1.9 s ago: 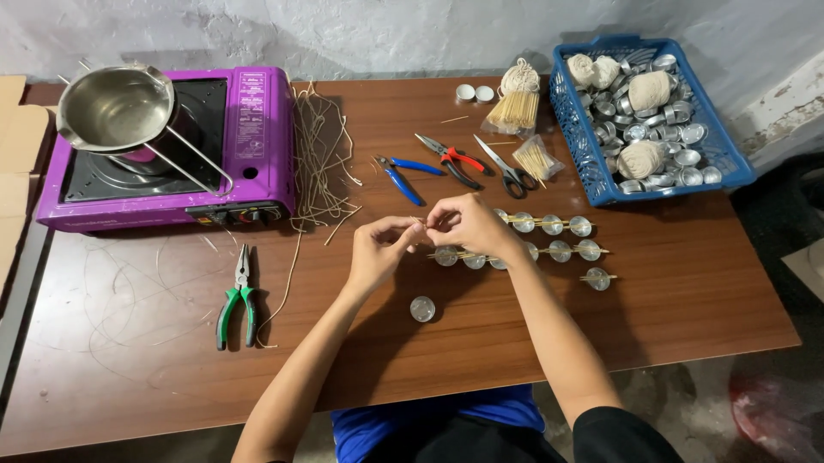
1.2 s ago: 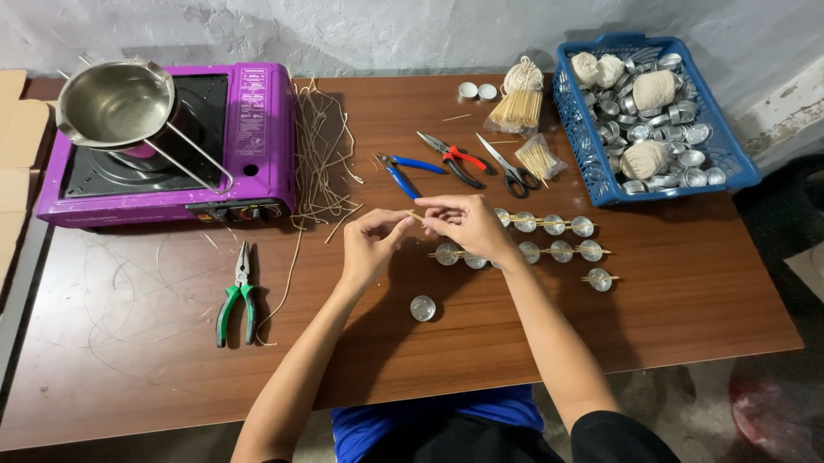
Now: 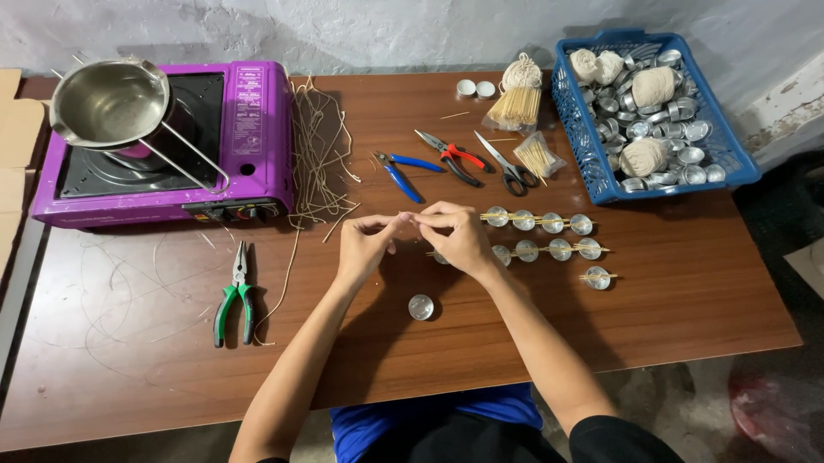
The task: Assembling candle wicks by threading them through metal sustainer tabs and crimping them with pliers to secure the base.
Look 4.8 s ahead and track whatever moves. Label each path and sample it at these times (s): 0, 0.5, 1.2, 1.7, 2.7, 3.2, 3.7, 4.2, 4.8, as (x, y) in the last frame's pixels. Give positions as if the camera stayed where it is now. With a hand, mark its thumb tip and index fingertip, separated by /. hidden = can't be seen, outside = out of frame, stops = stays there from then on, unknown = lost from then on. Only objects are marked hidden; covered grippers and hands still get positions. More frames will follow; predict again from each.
left hand: (409, 218)/(407, 219) (405, 221)/(405, 216) (408, 221)/(407, 218) (410, 221)/(409, 220) (416, 229)/(416, 221) (413, 228)/(414, 221) (407, 229)/(398, 231) (410, 230)/(392, 240) (406, 230)/(391, 244)

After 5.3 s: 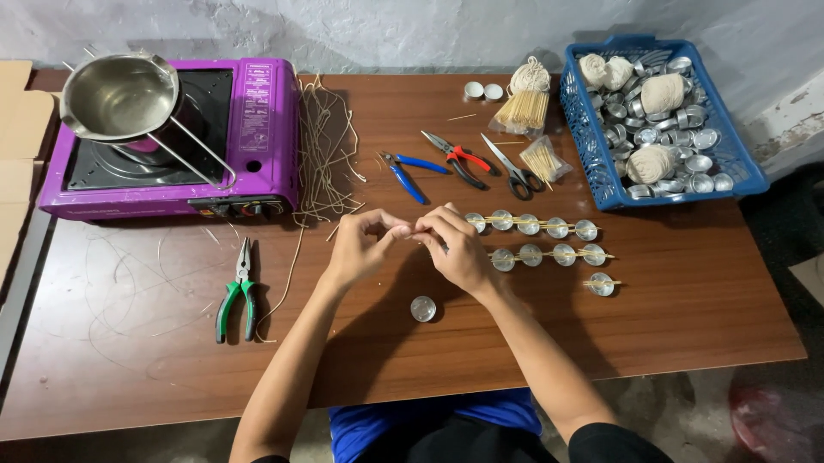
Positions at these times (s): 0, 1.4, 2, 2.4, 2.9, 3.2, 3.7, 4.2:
left hand: (410, 230)/(410, 229) (413, 226)/(415, 223) (412, 226)/(413, 224) (407, 226)/(408, 229) (413, 226)/(409, 218) (412, 227)/(407, 207) (413, 231)/(400, 202) (408, 225)/(376, 207)
right hand: (413, 233)/(416, 233) (418, 216)/(414, 219) (417, 222)/(412, 215) (423, 219)/(415, 217) (421, 225)/(413, 224) (415, 227)/(411, 218) (422, 222)/(417, 210) (422, 221)/(413, 221)

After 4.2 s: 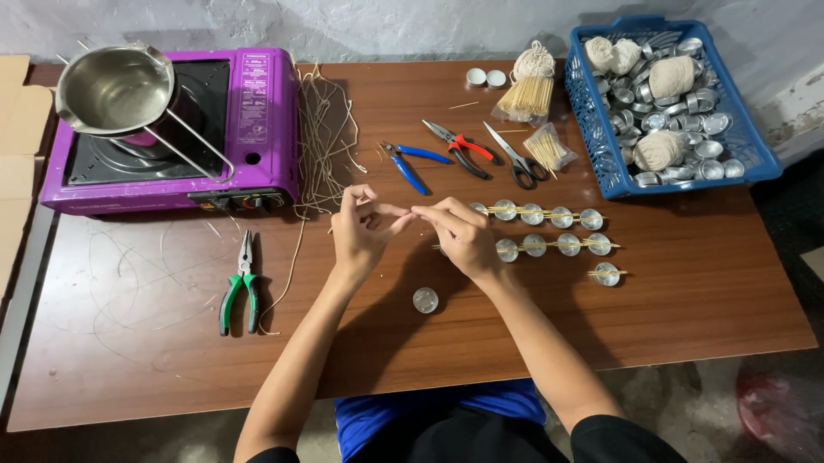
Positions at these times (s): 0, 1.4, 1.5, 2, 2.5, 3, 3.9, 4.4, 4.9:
red and black long-nose pliers: (458, 143) (458, 143) (458, 143) (458, 143) (458, 143) (458, 143) (458, 143) (462, 143) (459, 202)
short waxed candle wick: (407, 212) (416, 218) (416, 218) (416, 221) (414, 214) (406, 212) (382, 194) (393, 193) (398, 199)
left hand: (409, 216)/(376, 198) (415, 220)/(405, 190) (416, 221)/(405, 189) (415, 223)/(400, 190) (413, 215)/(391, 181) (409, 216)/(380, 171) (386, 194)/(390, 188) (397, 200)/(393, 183) (400, 200)/(401, 192)
right hand: (423, 212)/(413, 212) (424, 219)/(417, 219) (422, 219)/(415, 219) (417, 223)/(413, 222) (418, 220)/(416, 212) (413, 219)/(409, 213) (442, 168)/(446, 161) (461, 156)/(478, 147) (474, 219)/(484, 225)

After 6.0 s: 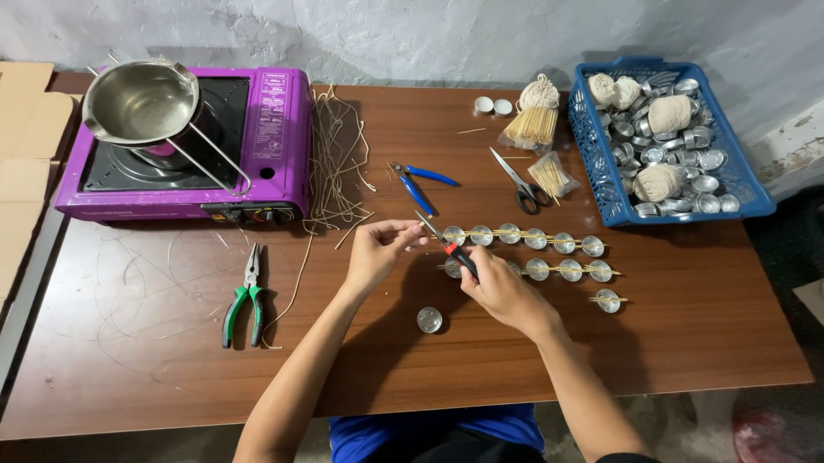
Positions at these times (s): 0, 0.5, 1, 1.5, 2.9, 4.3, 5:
red and black long-nose pliers: (453, 250) (454, 260) stops
left hand: (425, 228)/(423, 221) (433, 230)/(431, 224) (441, 236)/(438, 230) (435, 235)/(433, 227) stops
right hand: (461, 272)/(464, 265) (451, 275)/(459, 278) (453, 281)/(459, 280) (450, 282)/(449, 280) (452, 281)/(459, 282) stops

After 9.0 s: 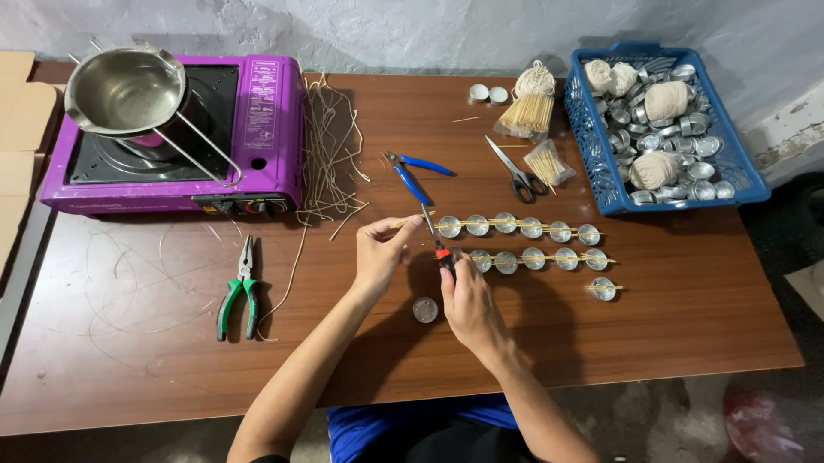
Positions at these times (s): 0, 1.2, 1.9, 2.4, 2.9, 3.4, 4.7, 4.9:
left hand: (421, 220)/(419, 218) (428, 223)/(426, 219) (429, 225)/(425, 220) (427, 224)/(425, 220) (427, 224)/(425, 220) (425, 224)/(424, 219) (414, 222)/(418, 223) (416, 223)/(417, 235)

